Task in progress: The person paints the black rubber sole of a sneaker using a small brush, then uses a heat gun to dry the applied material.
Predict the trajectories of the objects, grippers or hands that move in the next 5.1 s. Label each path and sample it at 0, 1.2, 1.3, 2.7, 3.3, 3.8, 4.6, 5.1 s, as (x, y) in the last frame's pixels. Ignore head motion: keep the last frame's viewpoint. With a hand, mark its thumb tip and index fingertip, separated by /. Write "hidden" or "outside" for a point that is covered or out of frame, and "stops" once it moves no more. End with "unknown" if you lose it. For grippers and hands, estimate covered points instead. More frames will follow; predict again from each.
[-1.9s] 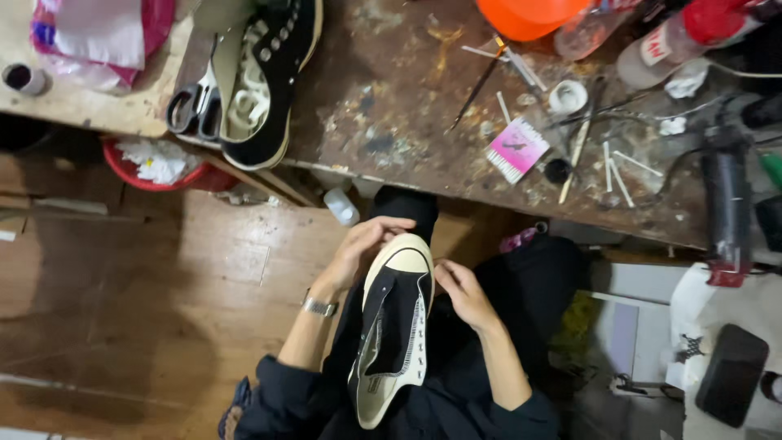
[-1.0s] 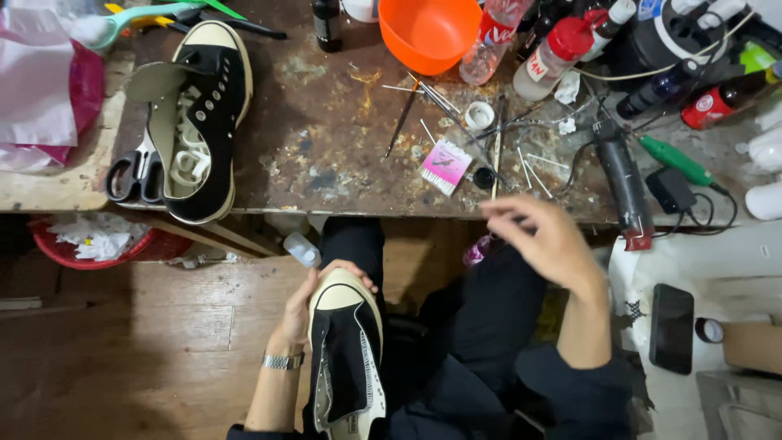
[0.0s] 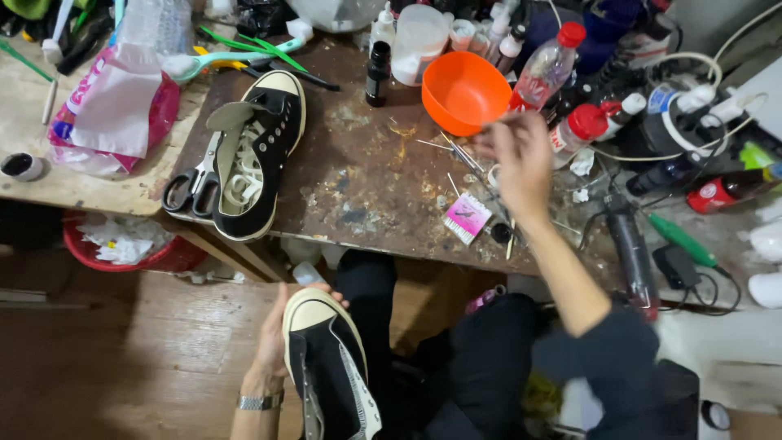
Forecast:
black canvas sneaker with cream toe cap: (328, 367) (409, 439) outside outside (449, 427) (465, 355) (469, 363) (469, 366)
thin black paintbrush with gold ferrule: (503, 120) outside outside outside (588, 266) (564, 244) (573, 253) (551, 350)
left hand: (283, 282)/(330, 290) (337, 321)/(398, 331) (336, 326)/(399, 335) (302, 347)/(381, 351) (369, 317)/(445, 329) (392, 277)/(454, 285) (400, 282)/(458, 288) (403, 281)/(460, 289)
right hand: (496, 125)/(498, 121) outside outside outside (570, 259)/(574, 256) (549, 238)/(557, 236) (570, 249)/(580, 251) (527, 344)/(548, 342)

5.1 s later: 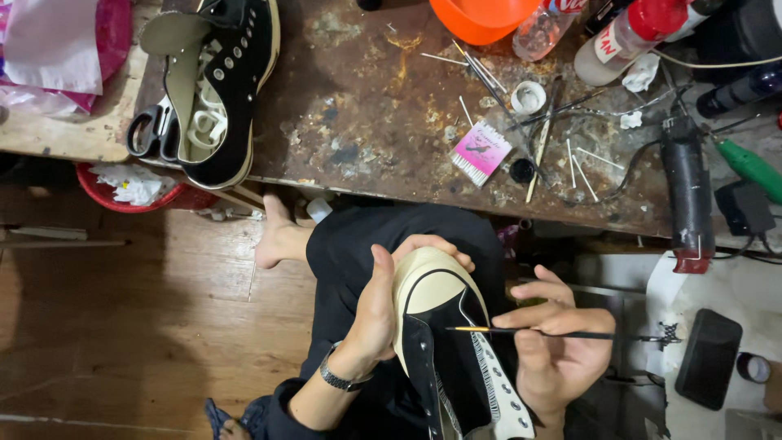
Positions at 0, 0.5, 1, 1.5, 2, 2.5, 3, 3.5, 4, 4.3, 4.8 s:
thin black paintbrush with gold ferrule: (556, 334) (540, 343) (542, 343) (547, 344) (560, 338) (594, 206) (585, 198) (577, 334) (559, 352) stops
left hand: (376, 248)/(452, 253) (379, 254)/(453, 255) (380, 257)/(452, 255) (379, 256)/(452, 255) (379, 258)/(451, 255) (382, 263)/(455, 260) (385, 264)/(455, 259) (385, 270)/(453, 260) stops
right hand: (526, 326)/(553, 324) (500, 328)/(529, 335) (501, 326)/(528, 338) (503, 327)/(534, 335) (527, 326)/(557, 327) (576, 192)/(588, 198) (565, 185)/(575, 190) (553, 318)/(581, 321) (522, 334)/(550, 341) (525, 335)/(554, 341) (518, 337)/(529, 350)

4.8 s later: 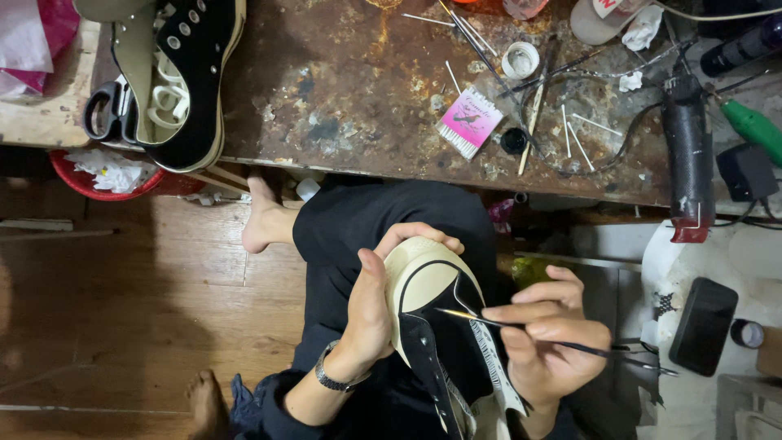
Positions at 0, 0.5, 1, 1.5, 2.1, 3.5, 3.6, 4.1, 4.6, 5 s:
black canvas sneaker with cream toe cap: (447, 337) (447, 338) (448, 338) (449, 338) (450, 338) (453, 334) (454, 335) (456, 338) (466, 346) (464, 346)
thin black paintbrush with gold ferrule: (553, 340) (548, 338) (555, 333) (560, 326) (558, 327) (585, 162) (583, 162) (618, 282) (570, 382) (554, 384)
left hand: (363, 257)/(437, 239) (364, 255)/(438, 240) (365, 255)/(439, 240) (365, 255)/(439, 240) (366, 256)/(439, 241) (367, 258)/(442, 242) (367, 260)/(443, 243) (367, 261)/(441, 245) (381, 274)/(447, 248) (382, 279)/(445, 250)
right hand: (507, 320)/(519, 333) (503, 321)/(512, 332) (506, 313)/(514, 329) (514, 311)/(535, 323) (512, 310)/(522, 322) (556, 147)/(568, 154) (555, 146)/(566, 153) (597, 263)/(631, 273) (565, 381)/(547, 373) (536, 365)/(520, 373)

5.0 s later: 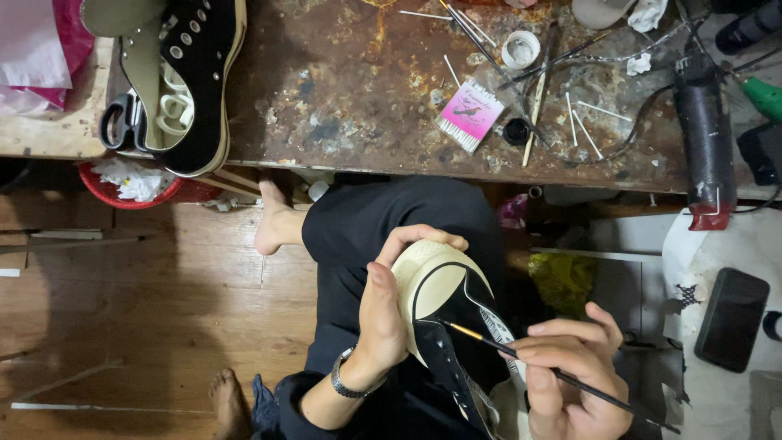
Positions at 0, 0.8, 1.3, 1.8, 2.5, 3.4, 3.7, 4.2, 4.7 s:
right hand: (537, 355)/(523, 364) (522, 350)/(507, 358) (522, 351)/(509, 359) (530, 349)/(514, 358) (527, 344)/(513, 358) (523, 346)/(510, 357) (526, 346)/(514, 357) (520, 342)/(506, 359) (517, 343)/(504, 356)

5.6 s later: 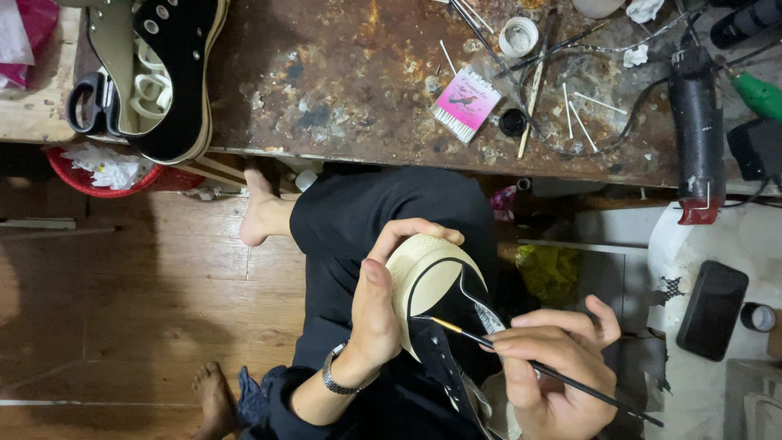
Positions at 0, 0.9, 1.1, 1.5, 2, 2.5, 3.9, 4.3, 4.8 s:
black canvas sneaker with cream toe cap: (455, 332) (454, 333) (453, 333) (452, 332) (452, 331) (451, 332) (458, 334) (456, 326) (461, 316)
thin black paintbrush with gold ferrule: (542, 369) (542, 369) (545, 368) (544, 359) (542, 356) (537, 357) (661, 278) (599, 138) (593, 130)
right hand: (512, 339)/(495, 355) (514, 353)/(500, 358) (517, 352)/(502, 359) (519, 348)/(502, 354) (516, 345)/(498, 355) (509, 344)/(490, 355) (629, 260)/(639, 260) (594, 130)/(569, 133) (581, 120)/(557, 123)

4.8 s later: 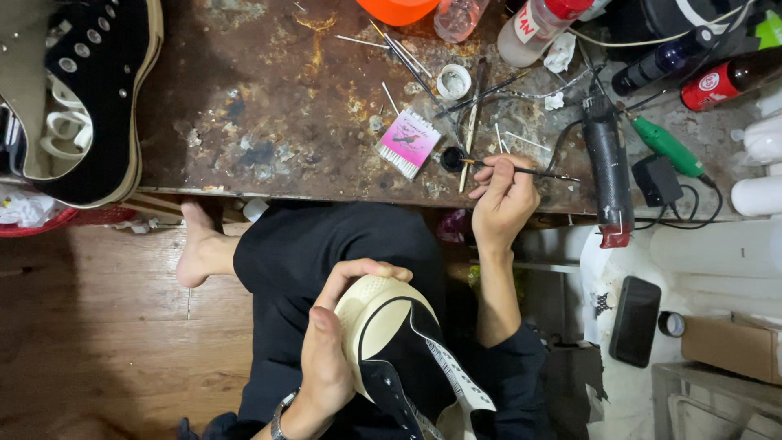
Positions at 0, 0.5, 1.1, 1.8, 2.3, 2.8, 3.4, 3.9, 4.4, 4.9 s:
black canvas sneaker with cream toe cap: (403, 364) (397, 369) (396, 374) stops
thin black paintbrush with gold ferrule: (520, 170) (527, 323) (491, 358) (490, 355) (487, 351) (484, 356) (477, 368) (472, 372) (482, 369) (481, 367)
left hand: (315, 316)/(388, 276) (311, 302)/(382, 273) (311, 297)/(381, 273) (311, 301)/(380, 274) stops
right hand: (509, 162)/(490, 163) (531, 316)/(515, 315) (472, 358)/(458, 354) (471, 354)/(456, 351) (463, 353)/(450, 350) (459, 348)/(444, 353) (450, 363)/(438, 363) (444, 358)/(431, 365) (454, 350)/(442, 364) (460, 354)/(445, 364)

